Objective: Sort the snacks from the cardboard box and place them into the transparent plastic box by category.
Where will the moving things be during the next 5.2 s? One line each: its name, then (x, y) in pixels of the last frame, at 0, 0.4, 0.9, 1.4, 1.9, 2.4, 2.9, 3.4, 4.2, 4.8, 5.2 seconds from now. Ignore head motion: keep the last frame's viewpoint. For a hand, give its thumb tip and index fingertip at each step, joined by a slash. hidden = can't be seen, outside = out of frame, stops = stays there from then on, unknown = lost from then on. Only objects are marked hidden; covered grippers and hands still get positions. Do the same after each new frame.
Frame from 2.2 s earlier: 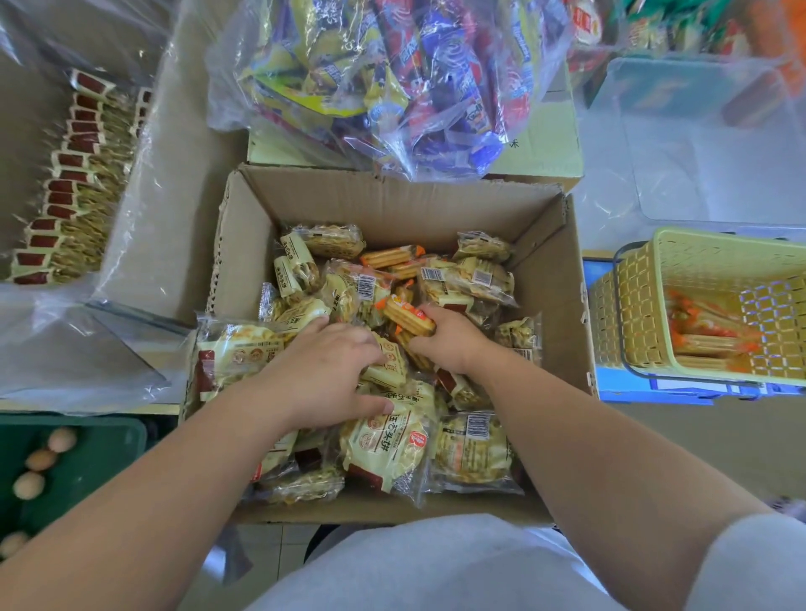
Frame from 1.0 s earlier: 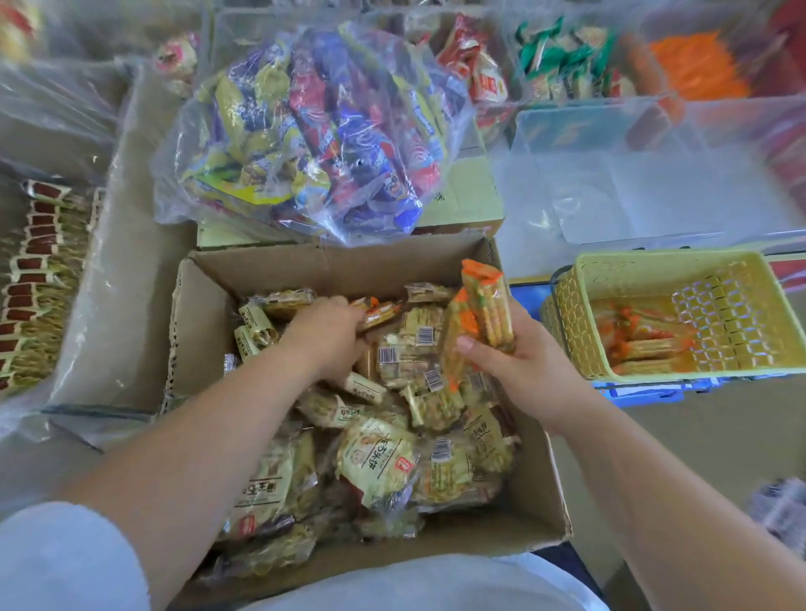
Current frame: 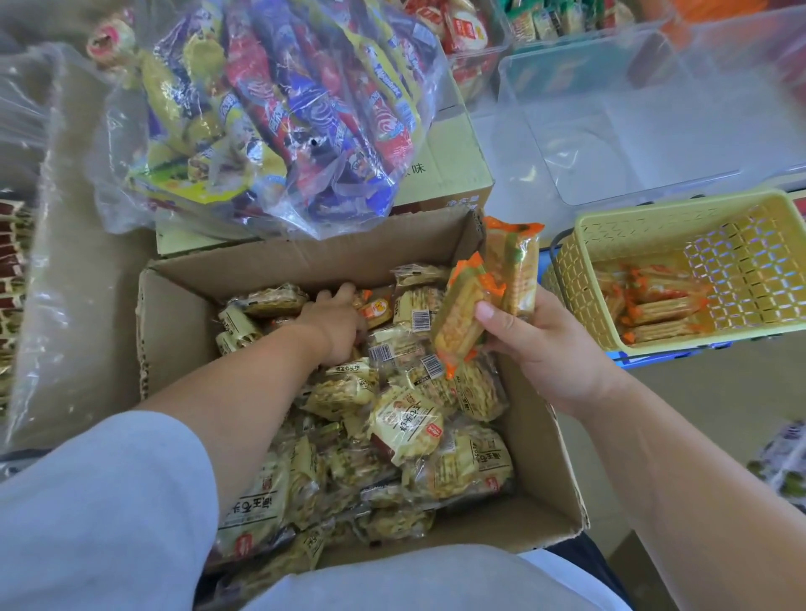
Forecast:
bunch of orange-ended snack packets: (487, 290) (486, 291) (485, 292) (703, 224) (645, 301) hidden hidden hidden hidden hidden hidden
bunch of orange-ended snack packets: (374, 307) (370, 317) (357, 304) (358, 296) (602, 352) (677, 273) (661, 290) hidden hidden hidden hidden
orange-ended snack packet: hidden hidden hidden hidden hidden hidden hidden hidden hidden (324, 308) (378, 268)
beige cracker packet: hidden hidden hidden hidden hidden hidden hidden hidden hidden (334, 343) (402, 317)
left hand: (335, 343)/(358, 347) (339, 343)/(361, 345) (352, 341)/(351, 328) (394, 346)/(384, 329) (666, 395)/(672, 367) (723, 309)/(710, 291) (692, 307)/(682, 262) (412, 443)/(339, 424) (269, 499)/(206, 459) (263, 499)/(204, 457) (271, 461)/(225, 409)
right hand: (476, 303)/(459, 304) (474, 303)/(459, 299) (472, 302)/(459, 295) (705, 245)/(645, 236) (702, 322)/(675, 272) (761, 288)/(735, 251) (764, 298)/(731, 277) (594, 337)/(562, 312) (294, 373)/(305, 309) (352, 369)/(337, 315) (424, 341)/(390, 301)

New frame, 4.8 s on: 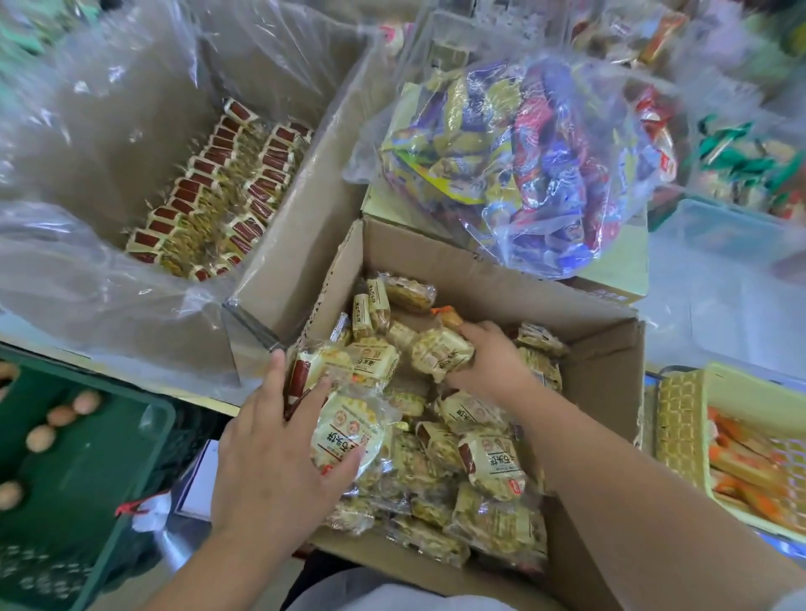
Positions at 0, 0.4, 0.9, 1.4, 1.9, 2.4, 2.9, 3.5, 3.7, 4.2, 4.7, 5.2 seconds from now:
orange-ended snack packet: (448, 319) (538, 313) (520, 361) (542, 367) (551, 372) (564, 375) (586, 391) (383, 390) (341, 399) hidden hidden hidden
bunch of orange-ended snack packets: hidden hidden hidden hidden hidden hidden (445, 346) (344, 427) (301, 441) (243, 428) (228, 428) (240, 431)
beige cracker packet: (441, 352) (536, 363) (510, 413) (523, 432) (515, 443) (515, 443) (515, 443) hidden hidden hidden hidden hidden
left hand: (359, 446)/(320, 385) (398, 420)/(371, 357) (417, 386)/(415, 358) (408, 403)/(399, 381) (413, 402)/(409, 386) (415, 398)/(414, 375) (436, 357)/(438, 324) (367, 404)/(393, 387) (315, 430)/(353, 381) (247, 423)/(272, 368) (222, 428)/(237, 365) (244, 434)/(245, 366)
right hand: (447, 381)/(453, 330) (542, 393)/(537, 345) (524, 435)/(525, 385) (511, 438)/(525, 374) (511, 430)/(535, 377) (525, 430)/(546, 381) (579, 417)/(586, 391) (396, 418)/(398, 384) (366, 425)/(356, 388) (392, 395)/(399, 396) (290, 507)/(373, 398) (319, 478)/(357, 404)

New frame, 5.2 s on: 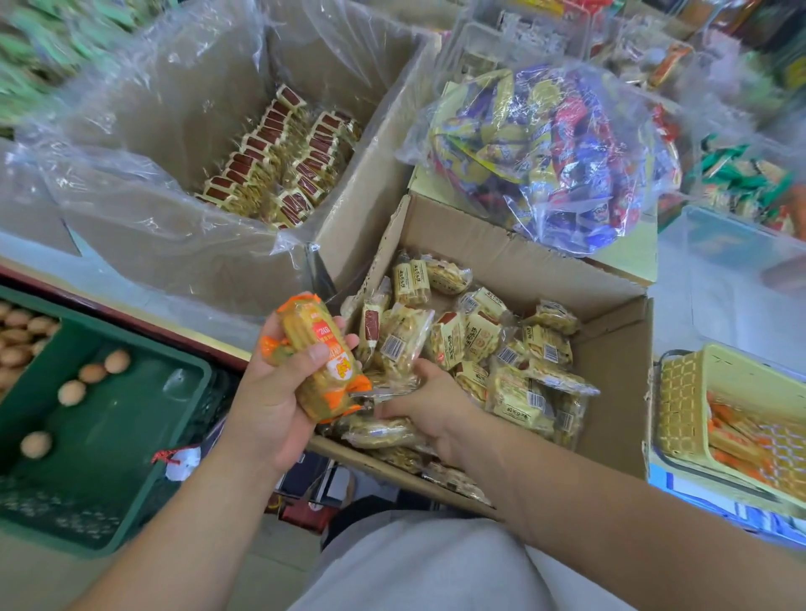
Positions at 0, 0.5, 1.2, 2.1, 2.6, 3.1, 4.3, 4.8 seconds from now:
bunch of orange-ended snack packets: (317, 355) (326, 358) (334, 365) (333, 365) (336, 366) (340, 366) (360, 372) (364, 374)
beige cracker packet: (388, 391) (563, 309) (536, 315) stops
handful of beige cracker packets: hidden hidden hidden hidden (472, 417) (482, 270) (485, 290) (485, 290)
left hand: (330, 351)/(317, 306) (343, 360)/(326, 304) (354, 371)/(333, 306) (359, 369)/(336, 306) (364, 375)/(336, 306) (361, 381)/(343, 308) (389, 393)/(363, 319) (391, 397)/(366, 321)
right hand: (369, 415)/(397, 359) (537, 338)/(556, 296) (443, 478)/(406, 395) (481, 462)/(435, 414) (490, 449)/(467, 393) (480, 296)/(495, 260) (447, 431)/(456, 433) (461, 477)/(460, 450)

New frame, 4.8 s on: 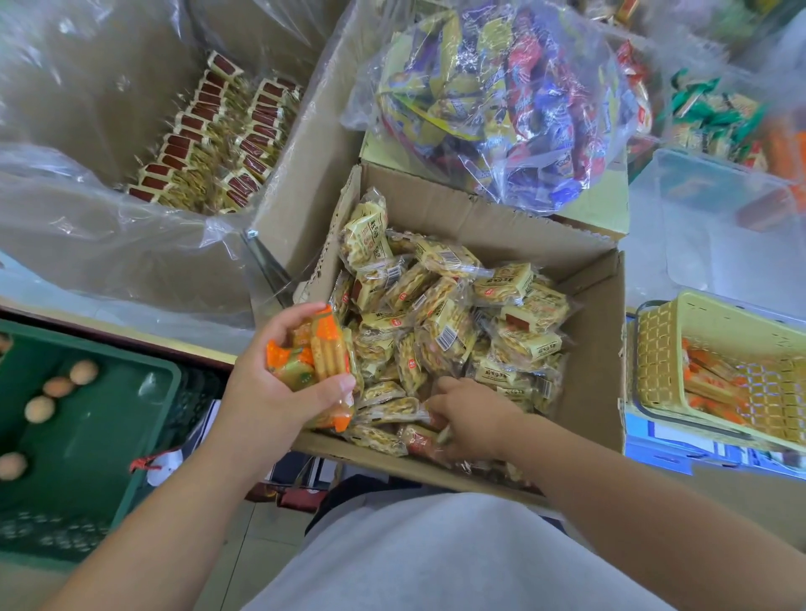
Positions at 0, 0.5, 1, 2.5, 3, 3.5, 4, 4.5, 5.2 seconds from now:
bunch of orange-ended snack packets: (320, 365) (319, 364) (319, 368) (284, 361) (285, 362) (300, 363) (522, 349) (699, 388) (714, 373)
bunch of orange-ended snack packets: (422, 441) (422, 441) hidden (416, 411) (426, 415) (461, 403) (789, 395) (766, 398) (762, 391)
left hand: (350, 387)/(319, 308) (350, 388)/(319, 307) (352, 386)/(318, 306) (296, 364)/(275, 300) (296, 364)/(277, 301) (330, 367)/(299, 297) (581, 359)/(531, 290) (799, 401)/(722, 343) (761, 393)/(716, 330)
right hand: (443, 452)/(440, 425) (461, 412)/(450, 405) (408, 451)/(425, 399) (415, 422)/(425, 410) (412, 429)/(417, 401) (474, 439)/(475, 414) (770, 422)/(757, 370) (795, 406)/(792, 399) (781, 414)/(766, 370)

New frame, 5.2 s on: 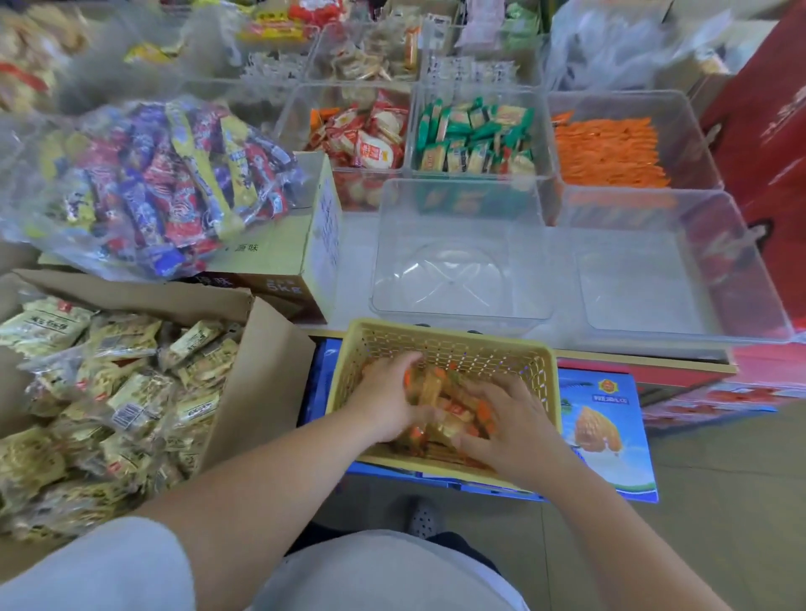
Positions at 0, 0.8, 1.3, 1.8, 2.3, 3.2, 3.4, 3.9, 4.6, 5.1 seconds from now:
bunch of orange-ended snack packets: (426, 397) (410, 409) stops
beige round-cracker packet: hidden hidden hidden hidden hidden (138, 436) (132, 449) (111, 475) (107, 468) (61, 413)
beige round-cracker packet: hidden hidden hidden hidden hidden hidden hidden (35, 489) outside (34, 430)
left hand: (449, 414)/(423, 349) (69, 459)/(49, 414) (68, 433)/(50, 395) (62, 387)/(95, 400) (40, 364)/(101, 386) outside/(62, 407) (8, 465)/(62, 426) outside/(70, 458) outside outside/(47, 407)
right hand: (452, 436)/(466, 385) (57, 442)/(127, 392) (177, 393)/(243, 408) (159, 408)/(234, 422) (31, 412)/(173, 390) (111, 424)/(186, 406) (92, 443)/(174, 417) (105, 463)/(128, 446) (86, 480)/(139, 430) (41, 430)/(89, 388)

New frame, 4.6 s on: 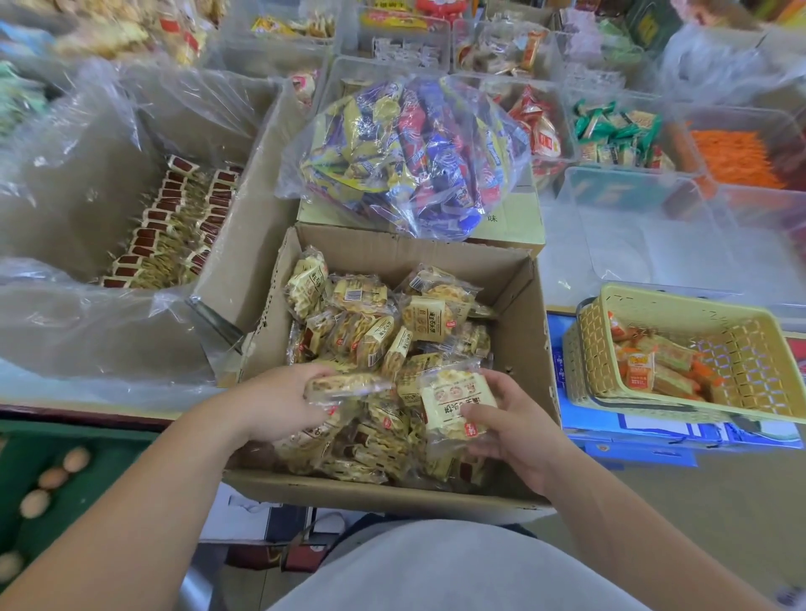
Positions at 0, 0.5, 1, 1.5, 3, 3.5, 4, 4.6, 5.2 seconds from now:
beige round-cracker packet: (457, 403) (549, 335) (676, 335) (707, 317) (600, 287) hidden hidden (705, 245) hidden
beige round-cracker packet: (346, 385) (453, 360) (616, 370) (657, 351) (676, 298) (692, 280) (725, 264) (679, 272) (665, 281)
beige round-cracker packet: (309, 435) (399, 318) (570, 331) (611, 310) (639, 276) (661, 260) (724, 244) (614, 241) (591, 284)
left hand: (323, 413)/(347, 386) (441, 359)/(436, 343) (618, 363)/(606, 347) (652, 336)/(647, 325) (671, 290)/(659, 284) (706, 271)/(655, 259) (756, 264)/(708, 242) (686, 294)/(675, 249) (681, 302)/(657, 263)
right hand: (456, 411)/(467, 372) (555, 346)/(557, 316) (676, 382)/(669, 319) (743, 342)/(702, 297) (611, 277)/(587, 281) (746, 229)/(706, 243) (728, 258)/(703, 237) (626, 239)/(603, 227) (602, 282)/(576, 272)

